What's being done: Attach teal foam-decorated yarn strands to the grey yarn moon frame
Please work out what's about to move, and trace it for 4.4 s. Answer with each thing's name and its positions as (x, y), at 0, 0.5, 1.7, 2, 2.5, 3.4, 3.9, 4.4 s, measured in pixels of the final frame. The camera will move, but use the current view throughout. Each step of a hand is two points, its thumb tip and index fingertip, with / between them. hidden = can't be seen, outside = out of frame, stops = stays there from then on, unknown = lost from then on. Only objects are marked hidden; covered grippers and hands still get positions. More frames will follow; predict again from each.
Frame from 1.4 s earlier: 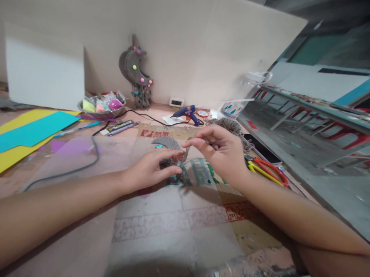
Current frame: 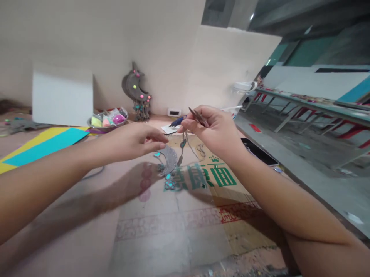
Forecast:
grey yarn crescent moon frame: (170, 158) (170, 158) (175, 118) (178, 118) (168, 105) (179, 112) (185, 106) (182, 100)
yarn strand with teal foam charms: (176, 168) (175, 167) (180, 161) (172, 165) (181, 163) (179, 173) (184, 170) (172, 158)
pink thread snips: (199, 118) (199, 123) (191, 143) (187, 151) (230, 135) (205, 132) (212, 126) (207, 133)
left hand: (166, 146)/(169, 144) (164, 147)/(161, 146) (168, 108)/(164, 106) (169, 108)/(164, 107) (155, 94)/(149, 91) (169, 104)/(162, 103) (180, 116)/(180, 128) (185, 132)/(183, 139)
right hand: (180, 121)/(185, 125) (181, 129)/(188, 136) (195, 137)/(181, 137) (189, 137)/(179, 137) (212, 124)/(203, 122) (185, 132)/(185, 134) (188, 126)/(193, 130) (185, 130)/(186, 133)

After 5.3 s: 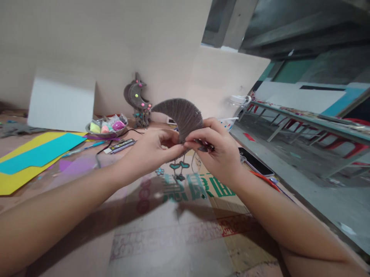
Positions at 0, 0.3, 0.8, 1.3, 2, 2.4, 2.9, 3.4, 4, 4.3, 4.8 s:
grey yarn crescent moon frame: (186, 115) (180, 114) (171, 107) (173, 109) (177, 111) (179, 112) (175, 115) (178, 117) (175, 116) (177, 117) (176, 145)
yarn strand with teal foam charms: (180, 168) (172, 163) (164, 154) (168, 155) (167, 160) (170, 160) (168, 158) (173, 164) (171, 169) (170, 164) (177, 193)
pink thread snips: (205, 146) (200, 141) (192, 133) (186, 132) (185, 135) (186, 136) (200, 125) (187, 152) stops
left hand: (186, 146)/(184, 152) (181, 140)/(174, 148) (173, 130)/(164, 138) (174, 132)/(166, 140) (175, 136)/(175, 141) (179, 137)/(175, 145) (178, 135)/(168, 144) (181, 139)/(175, 141) (179, 135)/(168, 142) (180, 138)/(171, 142) (181, 154)/(171, 164)
right hand: (189, 141)/(188, 142) (194, 136)/(197, 122) (191, 137)/(186, 130) (186, 138)/(184, 128) (183, 141)/(185, 132) (185, 141)/(185, 135) (200, 127)/(196, 126) (187, 133)/(181, 138) (175, 152)/(171, 156) (175, 151)/(170, 148) (177, 166)/(179, 171)

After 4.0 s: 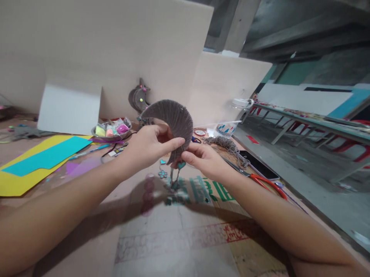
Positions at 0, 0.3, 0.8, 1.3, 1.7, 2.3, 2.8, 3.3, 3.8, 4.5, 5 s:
grey yarn crescent moon frame: (179, 121) (181, 122) (180, 148) (182, 159) (181, 166) (182, 168) (182, 167) (184, 168) stops
yarn strand with teal foam charms: (176, 173) (174, 168) (181, 197) (182, 195) (182, 194) (181, 192) (182, 195) stops
blue hot glue gun: (195, 140) (195, 140) (195, 140) (195, 140) (195, 140) (195, 140) (195, 140) (195, 140) (195, 140) (185, 131) (199, 137)
left hand: (184, 139)/(172, 145) (184, 141)/(175, 145) (185, 157)/(175, 167) (179, 167)/(182, 167) (180, 164)/(181, 168) (177, 162)/(182, 165) (177, 161)/(176, 164) (178, 160)/(183, 162) (184, 166)/(185, 169) stops
right hand: (179, 156)/(175, 160) (179, 155)/(174, 151) (180, 169)/(182, 174) (179, 171)/(187, 178) (191, 171)/(190, 167) (188, 173)/(187, 176) (190, 168)/(183, 165) (196, 158)/(194, 153) (198, 142)/(200, 139) (189, 137)/(190, 135) (207, 146)/(206, 144)

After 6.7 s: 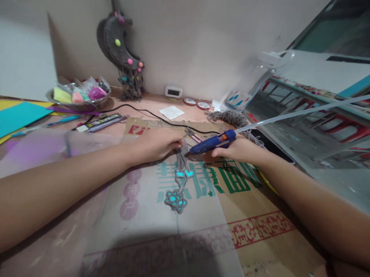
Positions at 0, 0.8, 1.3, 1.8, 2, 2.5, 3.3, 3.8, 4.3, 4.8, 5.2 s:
right hand: (207, 153)/(208, 150) (206, 151)/(203, 143) (207, 150)/(211, 152) (209, 152)/(215, 154) (210, 151)/(212, 152) (210, 151)/(213, 153) (208, 152)/(203, 146) (207, 149)/(203, 143) (207, 150)/(203, 143) (209, 153)/(205, 148) (210, 154)/(207, 150)

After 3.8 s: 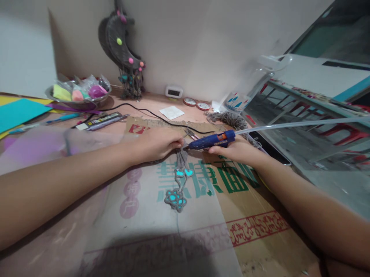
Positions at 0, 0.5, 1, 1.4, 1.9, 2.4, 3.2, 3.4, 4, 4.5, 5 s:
blue hot glue gun: (214, 140) (215, 140) (215, 143) (215, 144) (217, 145) (221, 108) (184, 104) stops
right hand: (206, 149)/(202, 143) (206, 150)/(202, 143) (209, 153)/(204, 148) (209, 154)/(206, 151) (212, 155)/(212, 157) (213, 115)/(211, 121) (184, 112)/(188, 111) (186, 113)/(189, 109) (192, 115)/(193, 112) (195, 171)/(189, 167) (190, 188)/(186, 183)

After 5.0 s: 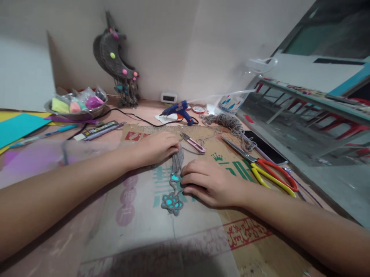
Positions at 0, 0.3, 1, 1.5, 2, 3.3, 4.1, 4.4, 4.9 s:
pink thread snips: (193, 143) (193, 143) (193, 143) (193, 143) (193, 143) (193, 144) (198, 126) (211, 119) (225, 115)
left hand: (177, 149)/(176, 152) (177, 146)/(179, 148) (176, 152)/(180, 152) (177, 153)/(178, 154) (177, 153)/(176, 153) (171, 147)/(178, 149) (170, 147)/(178, 148) (174, 144)/(179, 143) (173, 142)/(174, 145)
right hand: (185, 192)/(181, 187) (185, 187)/(180, 183) (191, 162)/(187, 162) (187, 171)/(183, 169) (186, 173)/(181, 171) (201, 142)/(198, 141) (200, 130)/(201, 134) (210, 121)/(210, 124) (226, 118)/(224, 121)

